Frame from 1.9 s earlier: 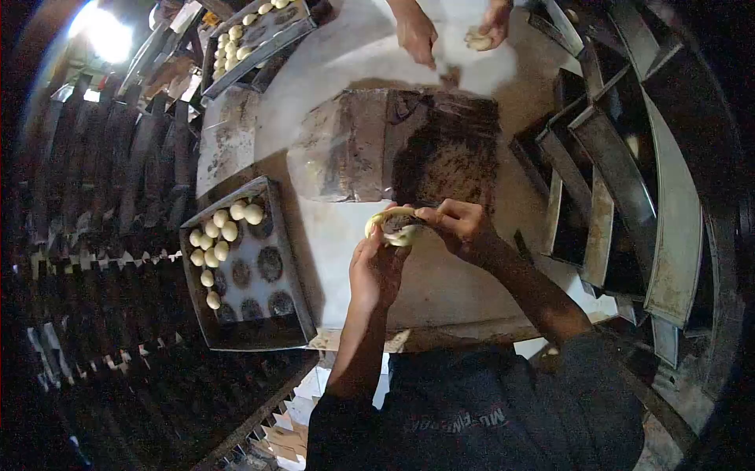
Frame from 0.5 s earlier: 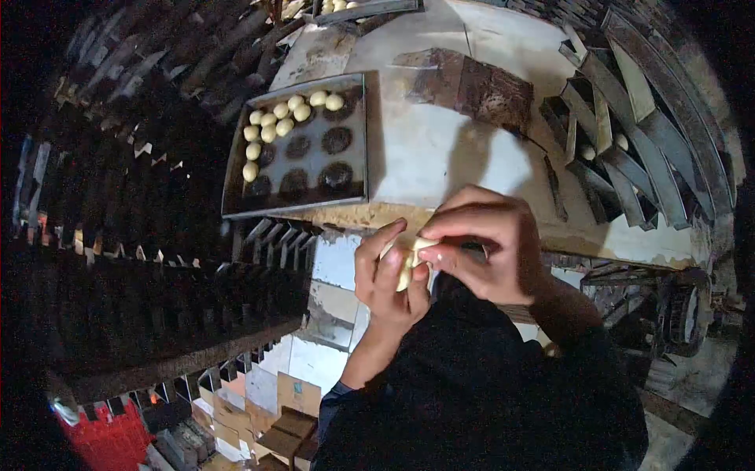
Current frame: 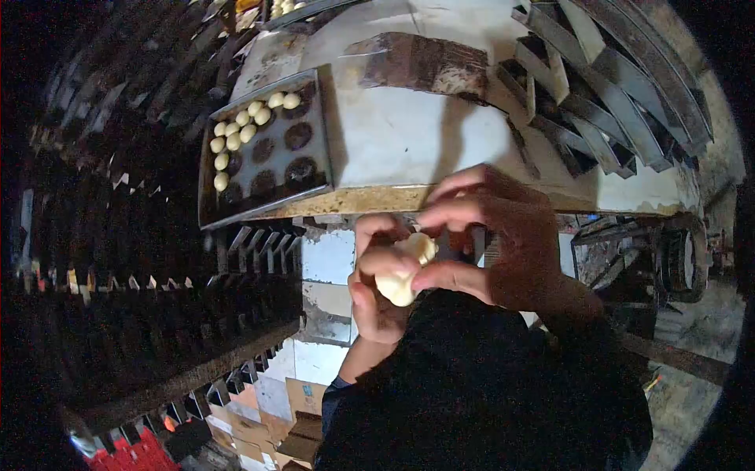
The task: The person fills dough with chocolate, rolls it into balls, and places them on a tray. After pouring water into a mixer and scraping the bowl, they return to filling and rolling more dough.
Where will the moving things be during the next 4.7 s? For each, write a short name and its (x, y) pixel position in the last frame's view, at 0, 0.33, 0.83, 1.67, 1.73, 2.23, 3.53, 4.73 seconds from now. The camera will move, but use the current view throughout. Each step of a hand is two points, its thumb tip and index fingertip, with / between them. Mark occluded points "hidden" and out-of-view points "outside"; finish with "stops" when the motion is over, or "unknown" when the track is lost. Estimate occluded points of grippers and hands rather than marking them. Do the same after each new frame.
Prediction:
pale dough ball: (403, 271) (580, 166) (666, 128) (616, 1) (616, 1) hidden hidden hidden
left hand: (364, 300)/(406, 259) (625, 193)/(565, 115) (665, 104)/(666, 106) (623, 123)/(599, 102) (609, 148)/(590, 130) outside outside outside
right hand: (424, 272)/(429, 234) (589, 208)/(602, 178) (686, 143)/(689, 120) unknown

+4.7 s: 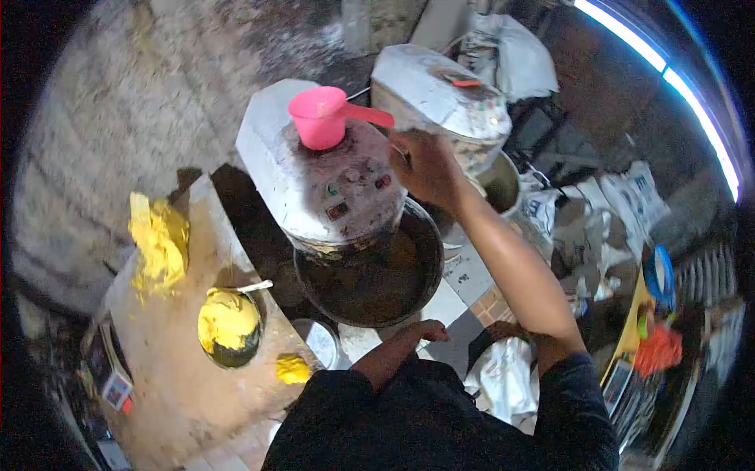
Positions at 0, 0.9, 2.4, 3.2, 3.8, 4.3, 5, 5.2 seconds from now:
pink plastic water scoop: (321, 117) (441, 157) (498, 195) (497, 194) (498, 193) (499, 192) (496, 197) (500, 191)
left hand: (449, 342)/(444, 337) (473, 238)/(469, 240) (476, 270)/(472, 278) (473, 268)/(469, 275) stops
right hand: (395, 152)/(396, 141) (481, 140)/(486, 154) (519, 182)/(518, 190) (517, 177)/(519, 190) (515, 176)/(521, 190) (517, 175)/(518, 188) (513, 179)/(519, 192) (515, 173)/(522, 187)

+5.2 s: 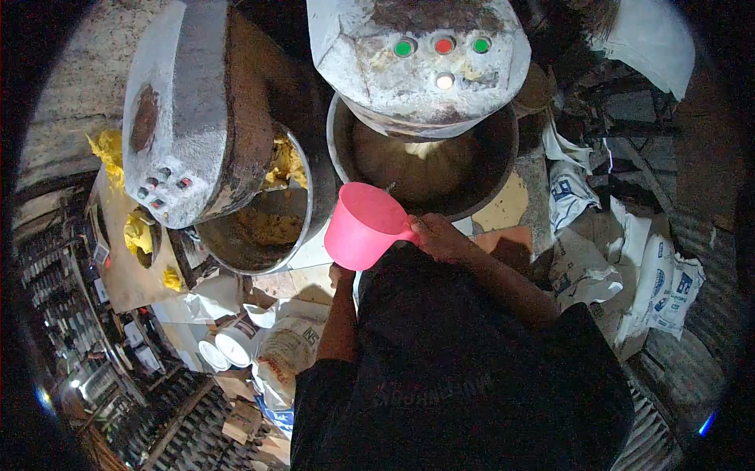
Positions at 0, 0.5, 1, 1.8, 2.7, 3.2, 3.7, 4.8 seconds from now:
pink plastic water scoop: (366, 226) (362, 228) (361, 232) (366, 233) (363, 238) (363, 236) (356, 233) (114, 133)
left hand: (351, 252)/(344, 255) (351, 255)/(342, 258) (356, 260)/(344, 265) (361, 259)/(345, 258) (359, 260)/(344, 259) (358, 260)/(346, 260) (351, 262)/(344, 263) (278, 288)/(283, 290)
right hand: (408, 217)/(416, 240) (405, 218)/(412, 240) (406, 223)/(412, 242) (415, 231)/(405, 235) (410, 230)/(408, 245) (409, 225)/(407, 243) (402, 225)/(406, 245) (100, 153)/(114, 154)

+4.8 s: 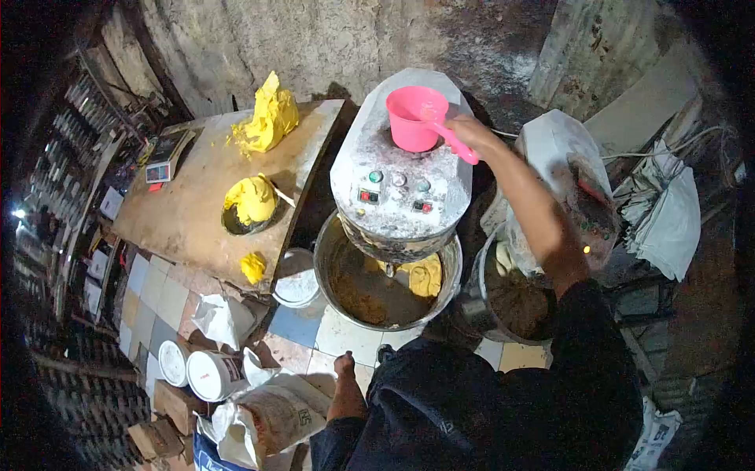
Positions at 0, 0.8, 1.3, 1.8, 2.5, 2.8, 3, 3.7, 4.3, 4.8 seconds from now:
red-handled dough scraper: (592, 188) (585, 186) (522, 303) (514, 297) (523, 303) (541, 315) (547, 315) (583, 186) hidden hidden
left hand: (352, 351)/(350, 356) (414, 369)/(410, 371) (446, 410)/(443, 412) (433, 460)/(432, 460) (422, 444)/(417, 447) (424, 408)/(421, 410) (435, 376)/(430, 381) (339, 413)/(337, 417) (240, 403)/(246, 406) (200, 377)/(205, 376)
right hand: (442, 121)/(442, 135) (591, 193)/(590, 183) (534, 307)/(533, 301) (513, 305)/(517, 298) (526, 288)/(529, 286) (546, 303)/(544, 302) (554, 318)/(553, 310) (588, 184)/(586, 175) (175, 267)/(172, 267) (109, 256)/(107, 256)

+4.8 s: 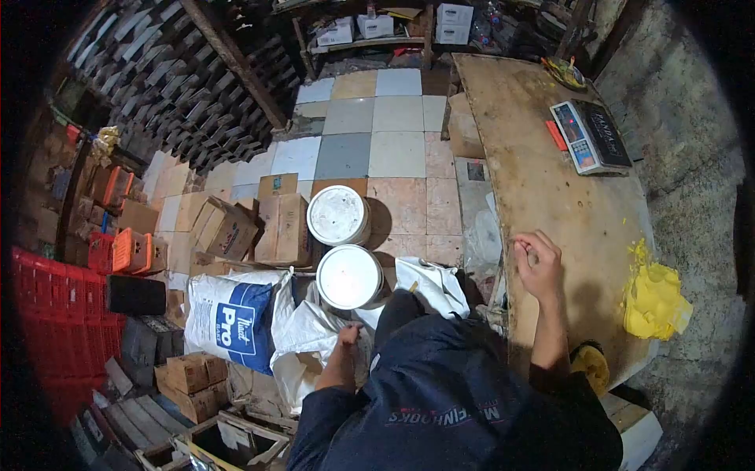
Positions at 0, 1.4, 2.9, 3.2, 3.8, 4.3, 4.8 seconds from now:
pale dough ball: hidden outside outside outside outside outside (344, 0)
left hand: (358, 322)/(363, 326) (344, 74)/(343, 77) outside outside outside outside outside
right hand: (521, 246)/(519, 240) (432, 38)/(432, 33) outside outside outside outside outside

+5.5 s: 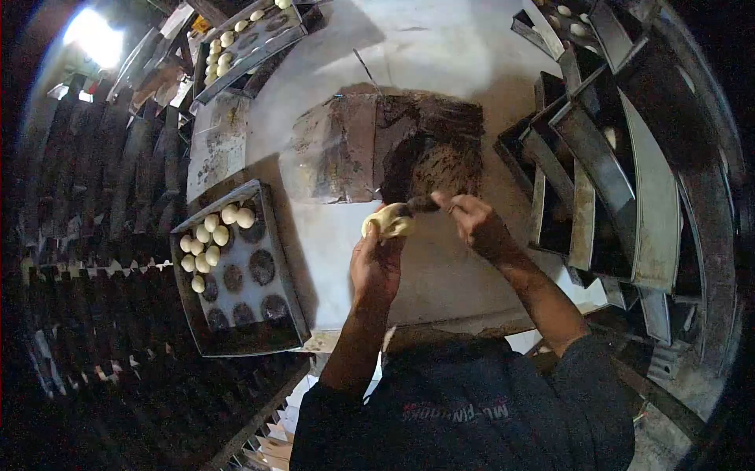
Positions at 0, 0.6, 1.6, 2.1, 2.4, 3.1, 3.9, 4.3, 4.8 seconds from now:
thin metal filling spatula: (429, 205) (475, 206) stops
pale dough ball: (388, 223) (365, 276) outside outside (607, 435) (717, 129) hidden hidden hidden
pale dough ball: (212, 254) (212, 254) (212, 254) (212, 254) (212, 254) (212, 254) (209, 249) (423, 361) (442, 445)
left hand: (364, 224)/(381, 208) (376, 286)/(349, 250) outside outside (643, 406)/(633, 415) (623, 443)/(633, 423) (217, 244)/(213, 250) (426, 380)/(368, 340) (468, 453)/(436, 408)
right hand: (459, 211)/(442, 194) (383, 288)/(386, 269) outside outside (625, 454)/(635, 453) (716, 129)/(710, 110) (568, 412)/(570, 404) (426, 368)/(421, 332) (457, 434)/(450, 422)

